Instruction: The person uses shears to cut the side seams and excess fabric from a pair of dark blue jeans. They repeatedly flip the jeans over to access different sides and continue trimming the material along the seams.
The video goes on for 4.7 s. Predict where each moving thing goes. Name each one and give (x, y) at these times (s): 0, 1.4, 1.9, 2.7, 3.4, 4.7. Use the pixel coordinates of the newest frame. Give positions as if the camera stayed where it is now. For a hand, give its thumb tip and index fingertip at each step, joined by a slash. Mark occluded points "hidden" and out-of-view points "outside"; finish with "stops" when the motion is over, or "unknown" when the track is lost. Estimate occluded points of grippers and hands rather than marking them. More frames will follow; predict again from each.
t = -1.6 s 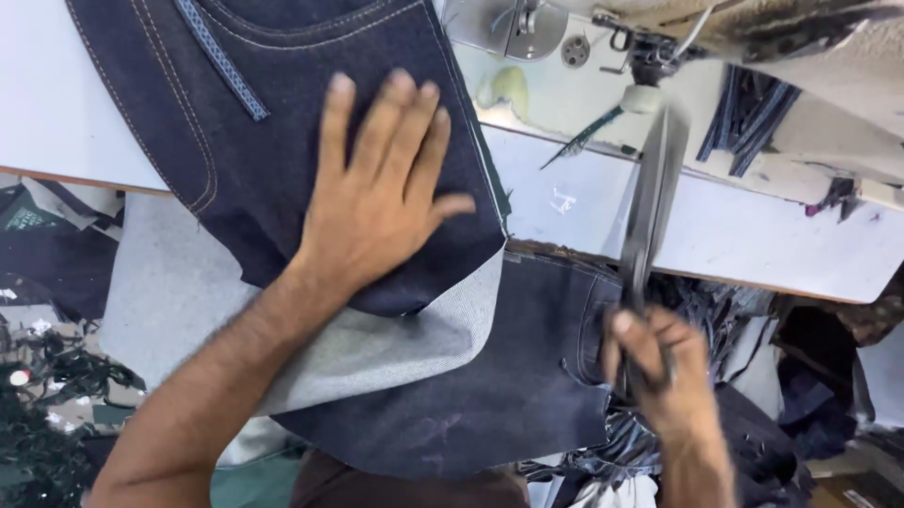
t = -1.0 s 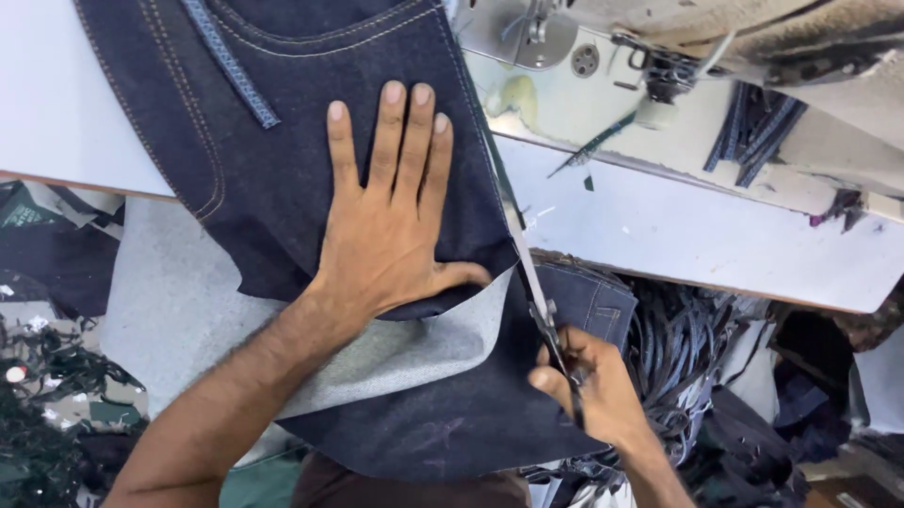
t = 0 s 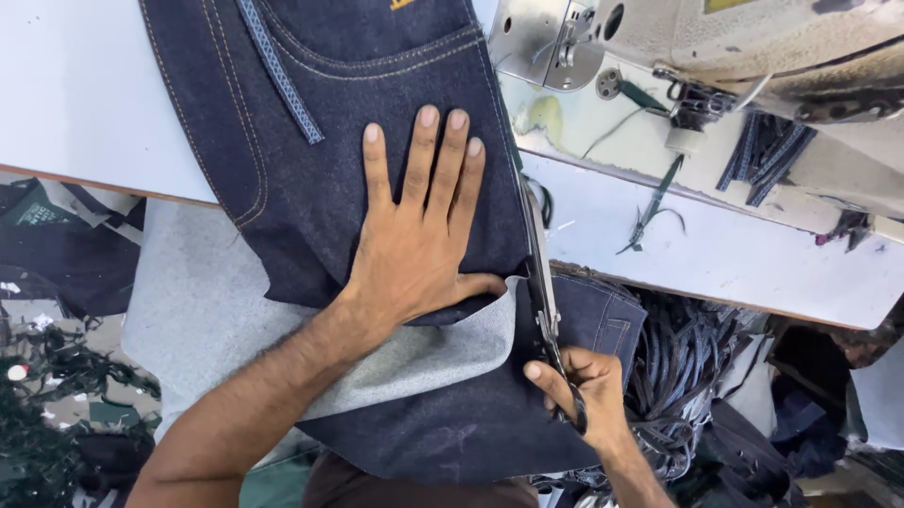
large metal shears: (547, 313) (529, 270) (529, 257) (526, 285) (534, 273) (536, 257)
denim jeans panel with gold B logo: (360, 190) (365, 205) (376, 210) (383, 280) (389, 287) (276, 288)
left hand: (502, 291)/(471, 147) (500, 299)/(484, 184) (493, 298)/(488, 183) (500, 238)/(504, 105) (500, 248)/(500, 113) (364, 195)/(368, 7)
right hand: (534, 368)/(552, 393) (513, 318)/(522, 341) (506, 304)/(513, 332) (529, 348)/(512, 363) (509, 324)/(519, 351) (558, 312)/(573, 329)

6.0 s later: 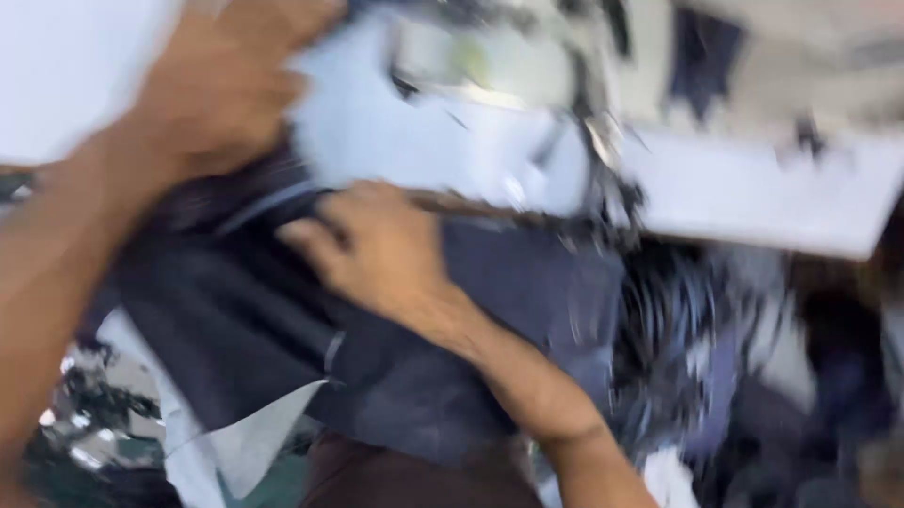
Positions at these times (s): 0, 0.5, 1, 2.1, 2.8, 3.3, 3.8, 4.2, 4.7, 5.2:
large metal shears: (605, 148) (605, 148) (605, 148) (605, 148) (605, 148) (621, 150) (502, 298) (427, 285) (487, 307) (508, 291)
denim jeans panel with gold B logo: (240, 303) (432, 341) (411, 340) (395, 342) stops
denim jeans panel with coin pocket: hidden hidden hidden (223, 201) (114, 127) (69, 38) (97, 53) (83, 63) (41, 54) (182, 75)
left hand: (307, 89)/(324, 25) (337, 46)/(332, 30) outside (317, 98)/(277, 52) (378, 177)/(396, 94) (391, 76)/(422, 11) (418, 20)/outside (414, 16)/outside (391, 121)/(393, 22) (419, 214)/(461, 168)
right hand: (290, 234)/(325, 218) (680, 361)/(658, 344) (518, 361)/(537, 328) (477, 242)/(487, 205) (558, 188)/(584, 160) (573, 240)/(628, 194) (531, 333)/(509, 358) (456, 314)/(461, 347) (476, 362)/(481, 379) (515, 350)/(492, 356)

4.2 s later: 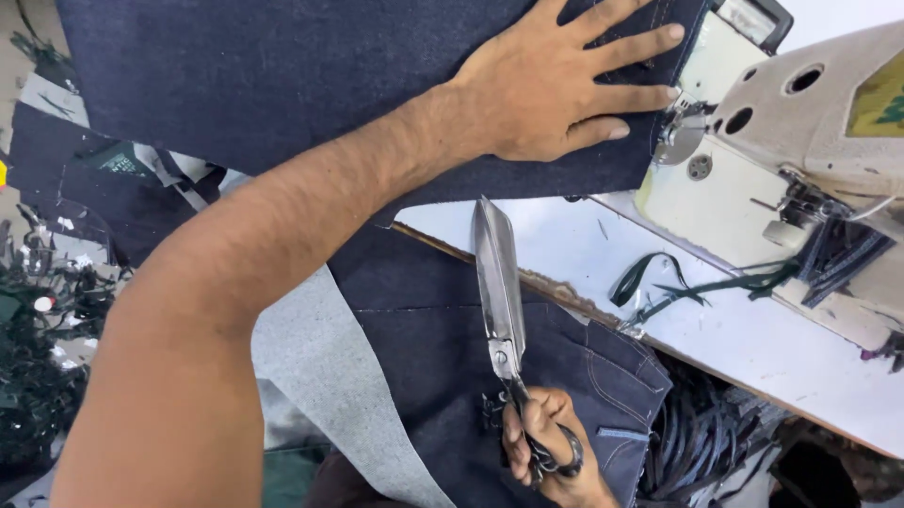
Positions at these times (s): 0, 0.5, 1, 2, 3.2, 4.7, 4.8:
large metal shears: (503, 356) (541, 389) (570, 386) (580, 354) (612, 312) (598, 382) (596, 391)
denim jeans panel with coin pocket: (325, 78) (325, 86) (401, 126) (432, 137) (419, 120) (361, 170) (360, 165)
left hand: (622, 134)/(667, 94) (572, 226)/(615, 143) (542, 303)/(603, 280) (568, 304)/(630, 275) (561, 309)/(628, 286) (503, 255)/(538, 224) (503, 294)/(528, 272)
right hand: (542, 411)/(526, 436) (525, 448)/(519, 463) (577, 460)/(539, 446) (560, 402)/(543, 402) (592, 364)/(561, 367) (605, 439)/(599, 447) (606, 448)/(599, 457)

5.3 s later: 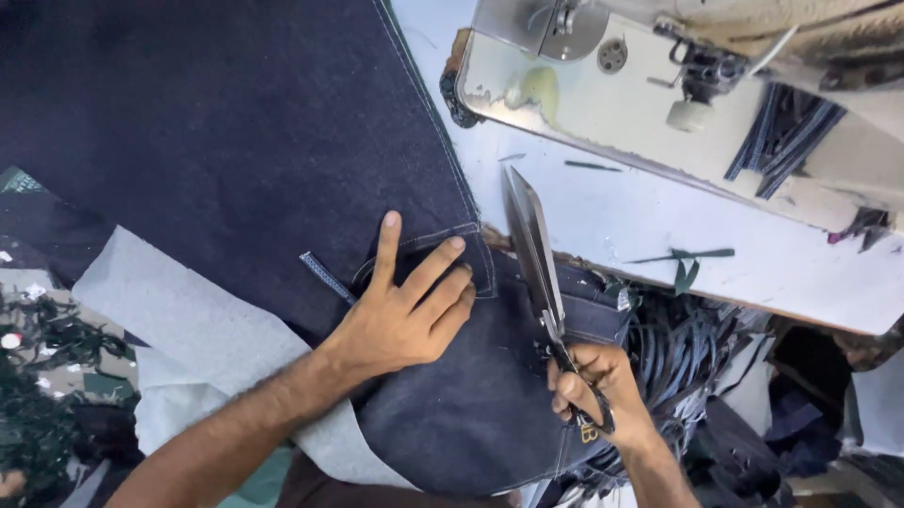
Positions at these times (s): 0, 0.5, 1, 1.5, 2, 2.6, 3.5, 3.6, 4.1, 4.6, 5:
large metal shears: (551, 325) (542, 325) (536, 352) (536, 344) (514, 292) (512, 303) (446, 226) (450, 227) (463, 251) (453, 255) (412, 169)
denim jeans panel with coin pocket: (254, 134) (256, 128) (247, 127) (240, 125) (209, 104) (197, 119) (180, 110) (177, 109) (191, 116) (195, 121) (172, 126)
left hand: (464, 305)/(461, 291) (476, 318)/(472, 309) (488, 275)/(487, 270) (487, 275)/(486, 267) (474, 300)/(476, 291) (460, 316)/(464, 308) (447, 337)/(453, 327) (448, 337)/(452, 328) (448, 337)/(453, 332) (449, 338)/(451, 332) (464, 361)/(465, 353)
right hand: (562, 378)/(556, 386) (557, 381)/(545, 380) (547, 420)/(533, 409) (528, 397)/(538, 411) (524, 352)/(533, 362) (533, 353)/(539, 363) (490, 289)/(499, 296) (491, 297)/(502, 302) (494, 304)/(512, 325) (510, 297)/(520, 322) (482, 223)/(517, 265)

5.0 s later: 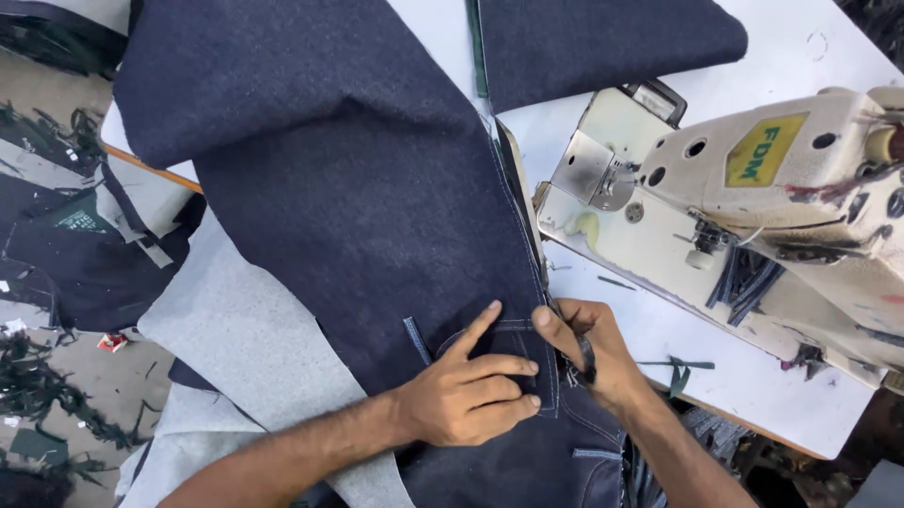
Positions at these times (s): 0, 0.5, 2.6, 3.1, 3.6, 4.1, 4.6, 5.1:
large metal shears: (540, 268) (547, 274) (698, 303) stops
denim jeans panel with coin pocket: (360, 212) (394, 207) (432, 406) (475, 421) (502, 487) stops
denim jeans panel with gold B logo: (600, 42) (600, 42) hidden hidden hidden (305, 364) (325, 304) (412, 313)
left hand: (529, 415)/(530, 408) (446, 181)/(535, 36) unknown
right hand: (541, 310)/(558, 347) (553, 313)/(568, 349) outside (588, 464)/(611, 422) (502, 479)/(463, 406) (421, 369)/(417, 343) (398, 356)/(403, 375) (524, 352)/(516, 370)

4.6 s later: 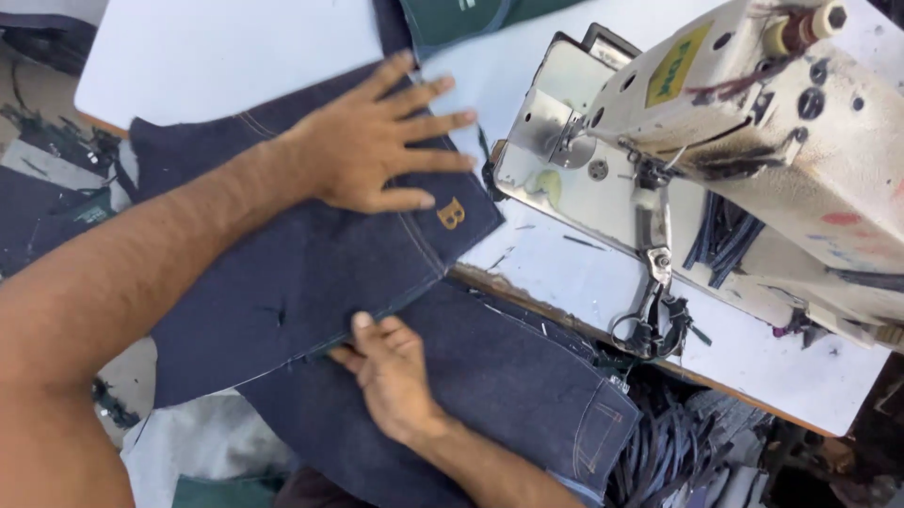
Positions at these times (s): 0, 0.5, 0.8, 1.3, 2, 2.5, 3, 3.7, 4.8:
large metal shears: (658, 262) (658, 262) (658, 262) (671, 270) (550, 390) (545, 363) (548, 396) (531, 327) (538, 281)
denim jeans panel with gold B logo: (297, 254) (384, 265) (401, 282) (404, 254) (414, 235) (407, 241) (406, 238) (404, 238) (398, 235)
left hand: (428, 199)/(469, 158) (452, 150)/(446, 78) (474, 239)/(513, 205) (500, 253)/(518, 210) (515, 289)/(506, 190) (516, 295)/(504, 189) (501, 303)/(511, 199) (498, 297)/(509, 197) (505, 280)/(512, 191)
right hand: (367, 307)/(372, 327) (491, 308)/(484, 326) (513, 309)/(536, 346) (649, 338)/(681, 310) (520, 449)/(543, 452) (513, 405)/(542, 416) (525, 446)/(541, 458) (505, 362)/(517, 397) (513, 317)/(526, 355)

